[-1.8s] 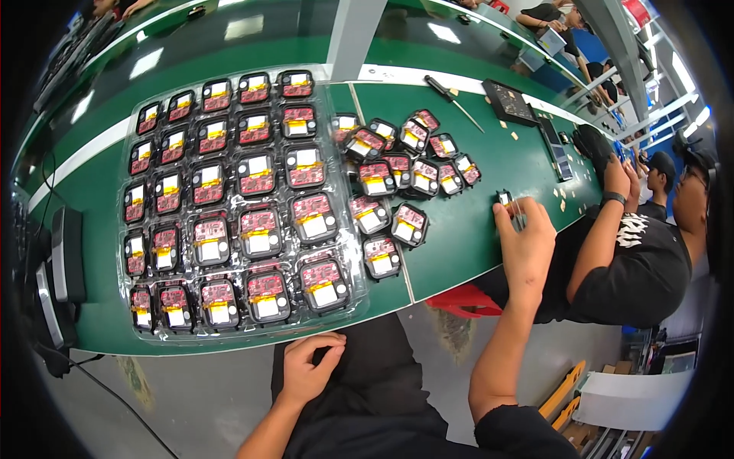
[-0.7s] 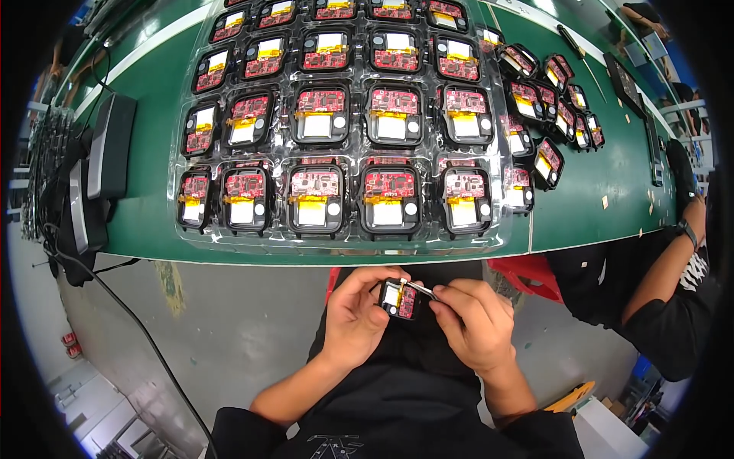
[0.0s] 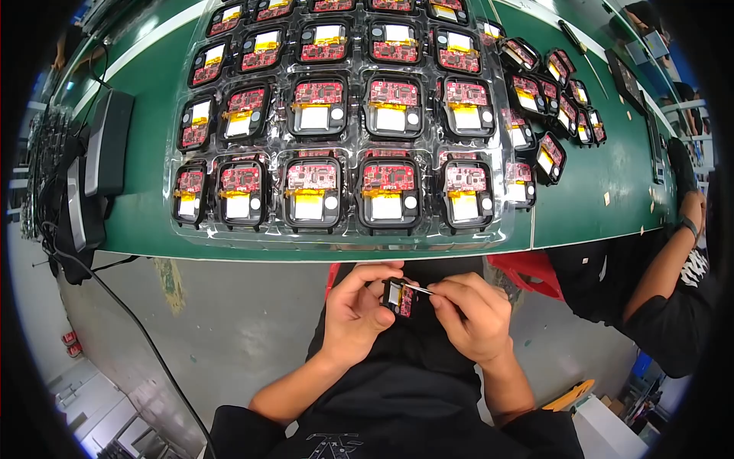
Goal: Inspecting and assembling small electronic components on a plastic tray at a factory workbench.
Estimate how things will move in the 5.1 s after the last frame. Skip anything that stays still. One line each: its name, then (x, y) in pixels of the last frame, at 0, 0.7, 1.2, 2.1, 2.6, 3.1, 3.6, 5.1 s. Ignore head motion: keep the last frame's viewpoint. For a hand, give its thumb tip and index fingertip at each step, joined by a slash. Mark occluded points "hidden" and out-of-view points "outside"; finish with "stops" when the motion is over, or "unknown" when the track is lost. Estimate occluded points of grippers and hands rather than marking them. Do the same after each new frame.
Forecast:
metal tweezers: (417, 289) (447, 301) (592, 250) (593, 192) (595, 196) (592, 199) (585, 194) (627, 244)
black watch case with red circuit board: (399, 297) (421, 318) (562, 237) (575, 159) stops
left hand: (382, 318)/(394, 269) (422, 360)/(416, 305) (442, 336)/(451, 298) (424, 289)/(436, 286) unknown
right hand: (433, 297)/(437, 288) (434, 318)/(439, 295) (562, 235)/(581, 234) (575, 171)/(580, 168) (577, 173)/(583, 167) (575, 175)/(590, 158) (571, 174)/(583, 159) (611, 222)/(619, 219)

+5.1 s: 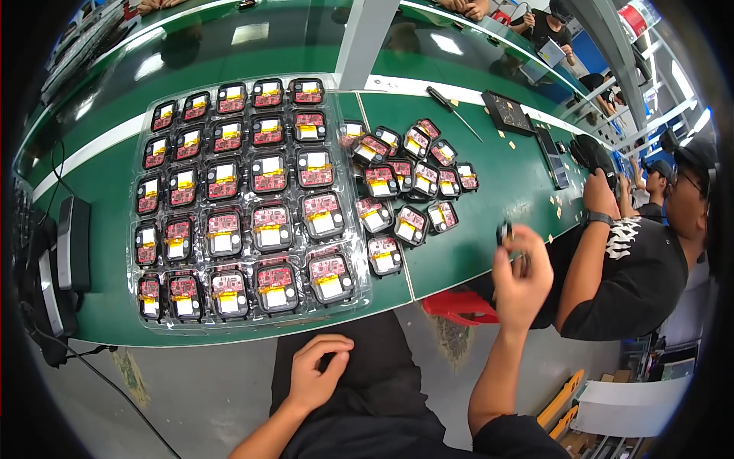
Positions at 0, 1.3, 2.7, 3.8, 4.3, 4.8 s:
metal tweezers: (522, 263) (350, 349) stops
black watch case with red circuit board: (505, 235) (335, 358) (336, 352) stops
left hand: (347, 358)/(350, 349) (340, 378)/(324, 335) (344, 365)/(324, 329) (338, 364)/(323, 333) stops
right hand: (499, 251)/(507, 246) (365, 354)/(363, 344) stops

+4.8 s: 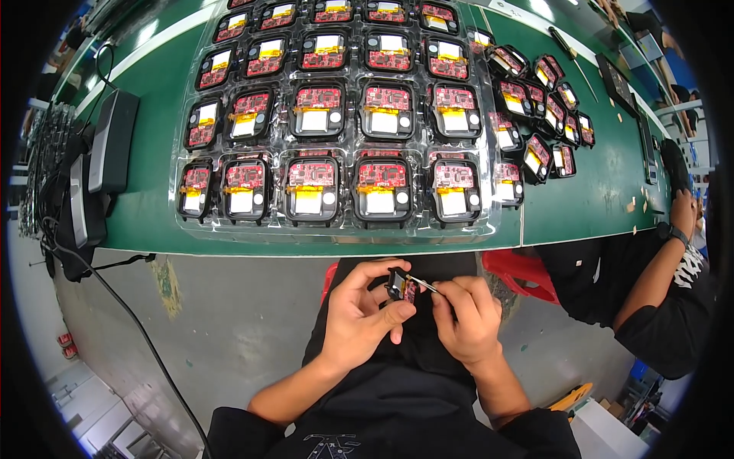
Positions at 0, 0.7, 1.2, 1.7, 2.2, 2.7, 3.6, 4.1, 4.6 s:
metal tweezers: (423, 285) (423, 286) (420, 289) (454, 313) (585, 256) (586, 167) (625, 187) (613, 201) (598, 246)
black watch case with red circuit board: (401, 286) (400, 288) (401, 290) (431, 329) (573, 229) (573, 152) (572, 158) stops
black watch case with red circuit board: hidden hidden hidden hidden hidden hidden (620, 154) (611, 183) (579, 218)
left hand: (411, 306)/(401, 265) (413, 309)/(401, 264) (413, 310)/(398, 266) (435, 343)/(430, 315) (421, 305)/(414, 276) (395, 267)/(395, 253) stops
right hand: (439, 293)/(441, 286) (435, 294)/(439, 287) (432, 296)/(435, 287) (431, 339)/(436, 300) (549, 245)/(587, 211) (559, 164)/(582, 138) (611, 170)/(620, 156) (605, 190)/(612, 185) (568, 235)/(587, 227)

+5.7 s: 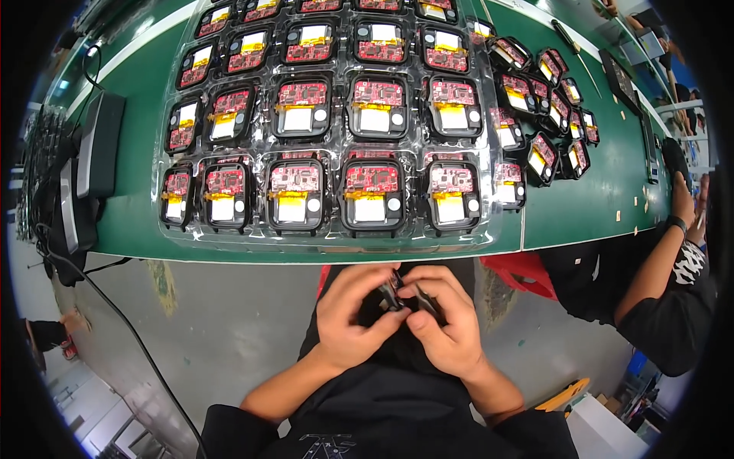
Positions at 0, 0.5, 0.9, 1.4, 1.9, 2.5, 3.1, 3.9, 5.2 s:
metal tweezers: (427, 303) (403, 281) (407, 282) (407, 280) (444, 320) (465, 297) (461, 311) (602, 171) (596, 187)
black watch case with red circuit board: (392, 293) (384, 287) (386, 287) (391, 284) (421, 332) (417, 291) (414, 293) (574, 127) (564, 101)
left hand: (403, 311)/(387, 267) (383, 307)/(382, 258) (385, 307)/(385, 258) (394, 303)/(391, 258) (416, 336)/(422, 310) (402, 306)/(405, 265) (402, 300)/(407, 270) (401, 273)/(415, 270) (395, 266)/(410, 270)
right hand: (402, 317)/(410, 290) (423, 289)/(421, 280) (419, 290)/(423, 283) (422, 289)/(423, 281) (416, 352)/(429, 298) (426, 302)/(441, 285) (424, 305)/(438, 288) (589, 156)/(597, 144) (585, 161)/(584, 148)

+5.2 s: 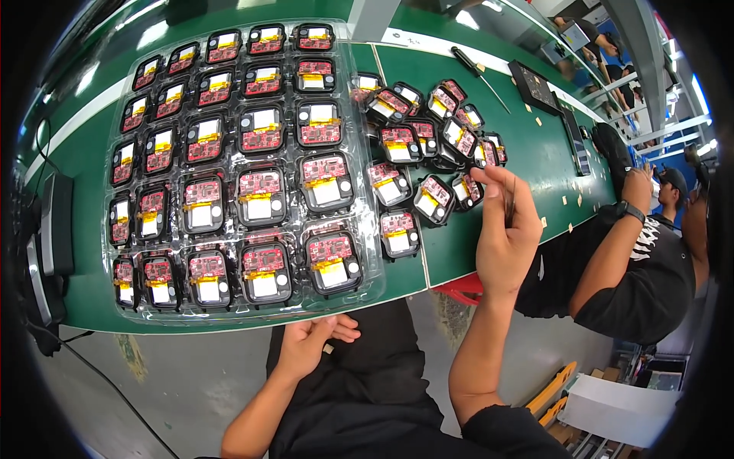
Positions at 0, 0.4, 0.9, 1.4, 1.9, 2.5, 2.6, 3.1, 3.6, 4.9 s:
metal tweezers: (509, 207) (502, 212) (504, 243) (478, 253) (545, 187) (503, 323) (454, 364) (399, 387) (353, 333) (358, 333)
black watch case with red circuit board: (467, 189) (467, 189) (421, 240) (418, 226) stops
black watch case with red circuit board: hidden hidden hidden (542, 156) (542, 156) (474, 292) (413, 345) (348, 372) (330, 346) (337, 346)
left hand: (330, 314)/(346, 315) (330, 315)/(343, 312) (330, 314)/(345, 316) (332, 314)/(346, 311) (331, 315)/(343, 306) (342, 335)/(350, 326) (350, 354)/(363, 340) (322, 370)/(363, 339) (336, 366)/(325, 319) (348, 362)/(330, 323)
right hand: (494, 185)/(491, 172) (486, 184)/(484, 160) (479, 224)/(469, 208) (438, 244)/(450, 220) (534, 174)/(550, 160) (456, 315)/(496, 286) (409, 365)/(435, 334) (364, 392)/(372, 360) (369, 340)/(368, 330) (370, 337)/(372, 331)

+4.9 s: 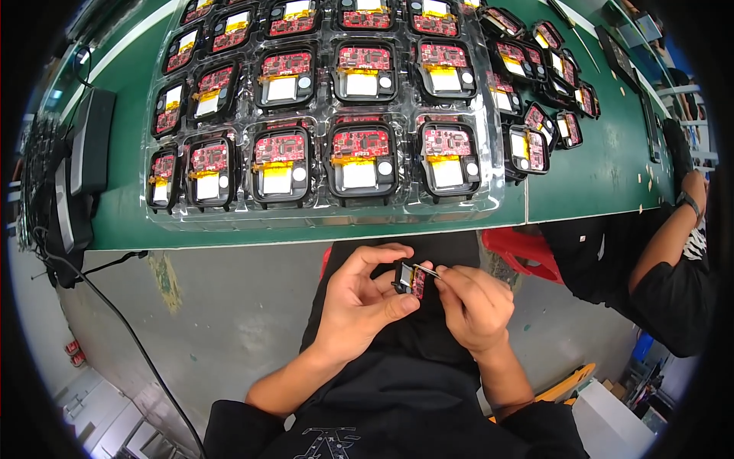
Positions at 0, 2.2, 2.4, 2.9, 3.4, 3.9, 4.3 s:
metal tweezers: (428, 271) (451, 294) (457, 285) (619, 204) (595, 189) (559, 224) (561, 191)
black watch case with red circuit board: (528, 150) (528, 150) (528, 150) (528, 150) (528, 150) (531, 153) (553, 110)
black watch case with red circuit board: (409, 280) (430, 316) (429, 317) (586, 172) (571, 129) stops
left hand: (415, 302)/(401, 253) (433, 342)/(427, 294) (432, 348)/(427, 298) (410, 271)/(414, 252) (396, 256)/(404, 248) (403, 252)/(411, 247) (395, 249)/(406, 246)
right hand: (439, 278)/(445, 269) (434, 314)/(437, 268) (440, 312)/(432, 279) (592, 186)/(603, 177) (565, 158)/(574, 141) (524, 186)/(541, 161) (543, 161)/(562, 134)

